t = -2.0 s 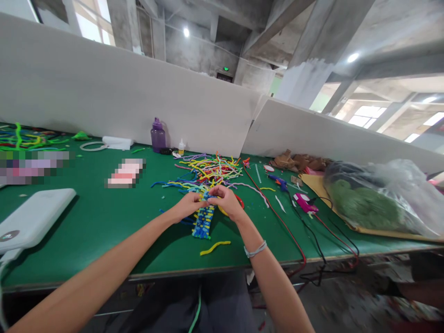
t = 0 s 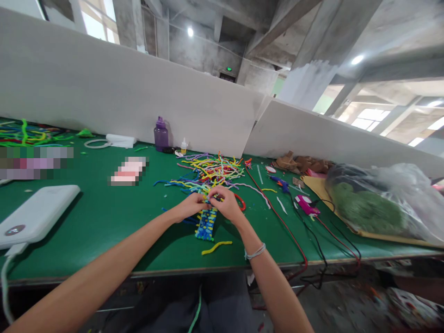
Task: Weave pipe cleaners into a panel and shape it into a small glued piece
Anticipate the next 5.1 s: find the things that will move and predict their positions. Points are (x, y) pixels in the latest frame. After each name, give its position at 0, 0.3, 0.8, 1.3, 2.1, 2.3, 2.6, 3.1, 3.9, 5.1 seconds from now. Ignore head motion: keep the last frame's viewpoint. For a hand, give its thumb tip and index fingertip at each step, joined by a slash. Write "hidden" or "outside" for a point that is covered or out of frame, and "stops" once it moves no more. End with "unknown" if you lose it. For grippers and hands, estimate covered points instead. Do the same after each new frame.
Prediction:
blue and yellow woven pipe cleaner piece: (207, 219) (208, 219) (208, 219) (206, 216) (204, 201) (208, 191) (208, 192) (207, 191) (208, 193) (209, 195)
left hand: (212, 207)/(206, 210) (212, 207)/(204, 209) (212, 209)/(204, 211) (212, 202)/(205, 206) (206, 186)/(211, 195) (203, 183)/(210, 186) (209, 191)/(209, 188) (207, 189)/(206, 188) (208, 190)/(207, 187) (209, 192)/(211, 189)
right hand: (212, 199)/(209, 199) (211, 197)/(209, 197) (209, 200)/(209, 195) (212, 199)/(214, 199) (217, 191)/(220, 192) (221, 188)/(225, 187) (221, 186)/(222, 185) (225, 185)/(222, 185) (220, 191)/(220, 186) (217, 193)/(216, 190)

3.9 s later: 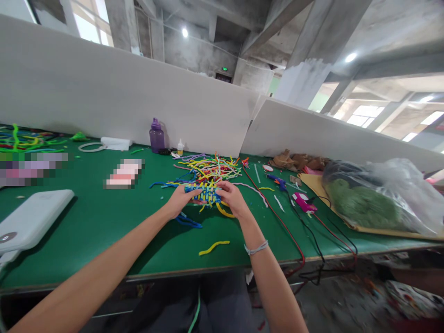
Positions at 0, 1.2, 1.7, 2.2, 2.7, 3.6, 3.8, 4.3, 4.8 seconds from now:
blue and yellow woven pipe cleaner piece: (205, 193) (206, 196) (207, 197) (207, 200) (207, 198) (208, 203) (208, 203) (209, 206) (210, 208)
left hand: (204, 191)/(204, 188) (206, 193)/(208, 190) (206, 193)/(208, 191) (208, 196)/(210, 194) (207, 194)/(209, 192) (209, 200)/(211, 199) (209, 199)/(210, 198) (210, 207)/(211, 203) (210, 207)/(210, 206)
right hand: (217, 192)/(216, 187) (213, 194)/(213, 190) (213, 191)/(212, 191) (212, 196)/(211, 191) (213, 194)/(213, 192) (211, 196)/(206, 197) (211, 196)/(205, 195) (207, 201)/(208, 198) (207, 199)/(205, 197)

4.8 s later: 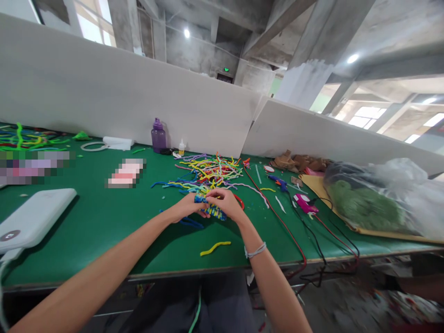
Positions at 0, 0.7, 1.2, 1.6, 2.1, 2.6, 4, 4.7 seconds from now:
blue and yellow woven pipe cleaner piece: (211, 208) (211, 210) (215, 209) (216, 214) (216, 214) (215, 217) (215, 213) (216, 213)
left hand: (211, 207)/(211, 206) (211, 210)/(210, 209) (211, 203)/(213, 204) (212, 207)/(212, 210) (213, 210)/(210, 211) (214, 211)/(211, 211) (211, 197)/(207, 204) (207, 191)/(206, 197)
right hand: (209, 199)/(206, 197) (209, 202)/(204, 203) (212, 196)/(211, 197) (209, 203)/(210, 203) (207, 203)/(209, 201) (210, 202)/(210, 204) (214, 193)/(215, 193) (214, 193)/(214, 193)

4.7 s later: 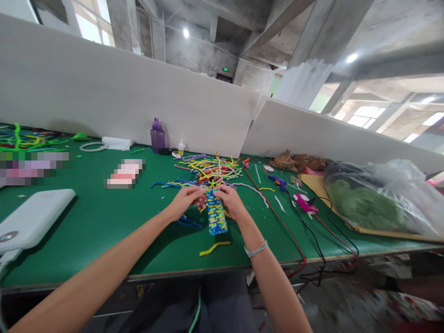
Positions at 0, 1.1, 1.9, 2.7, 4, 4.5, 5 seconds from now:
blue and yellow woven pipe cleaner piece: (216, 213) (203, 211) (207, 188) (207, 186) (205, 191) stops
left hand: (206, 191)/(206, 197) (207, 193)/(201, 203) (198, 182)/(200, 186) (205, 190)/(206, 194) (204, 193)/(203, 197) (207, 196)/(205, 200) (208, 198)/(203, 205)
right hand: (214, 193)/(213, 192) (210, 194)/(212, 194) (221, 188)/(224, 187) (222, 185)/(223, 181) (207, 199)/(207, 186) (205, 201)/(206, 186) (203, 202)/(205, 184)

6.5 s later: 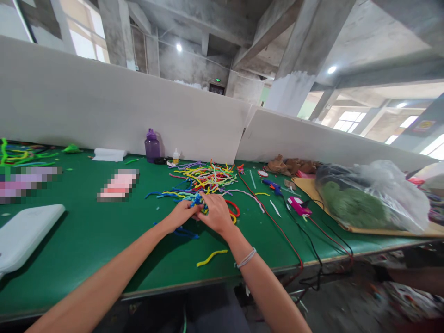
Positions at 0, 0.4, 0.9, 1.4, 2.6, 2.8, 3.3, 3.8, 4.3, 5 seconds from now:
blue and yellow woven pipe cleaner piece: (201, 203) (201, 205) (202, 206) (202, 207) (207, 196) (205, 194) (207, 196) (205, 196) (209, 203) (208, 200)
left hand: (205, 208)/(200, 217) (204, 203)/(198, 213) (204, 202)/(198, 214) (204, 203)/(199, 214) (196, 191)/(198, 197) (193, 189)/(200, 195) (196, 192)/(201, 195) (191, 187)/(198, 193) (203, 208)/(208, 199) (206, 208)/(200, 209)
right hand: (200, 211)/(200, 194) (198, 212)/(199, 195) (198, 211)/(199, 195) (197, 211)/(199, 196) (222, 187)/(217, 187) (217, 191)/(214, 193) (219, 191)/(218, 191) (218, 190)/(216, 192) (217, 191)/(216, 194) (215, 191)/(209, 188)

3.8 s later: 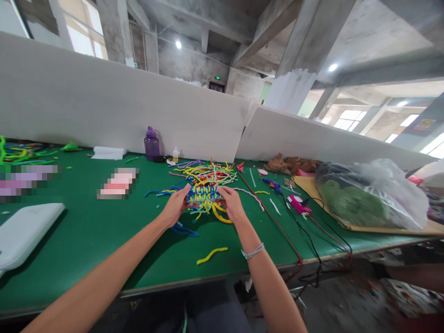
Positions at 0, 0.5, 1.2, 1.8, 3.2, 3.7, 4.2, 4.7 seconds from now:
blue and yellow woven pipe cleaner piece: (205, 194) (209, 201) (208, 198) (205, 196) (204, 198) (203, 199) (204, 202) (204, 207)
left hand: (191, 186)/(198, 192) (203, 206)/(208, 197) (206, 206)/(200, 207) (203, 200)/(199, 192) (203, 201)/(199, 205) (202, 200)/(199, 200) (203, 205)/(196, 206) (201, 213)/(202, 209)
right hand: (218, 188)/(216, 191) (217, 190)/(216, 193) (215, 189)/(209, 187) (206, 201)/(205, 187) (208, 200)/(208, 197) (204, 204)/(205, 202) (204, 205)/(209, 203) (210, 211)/(204, 207)

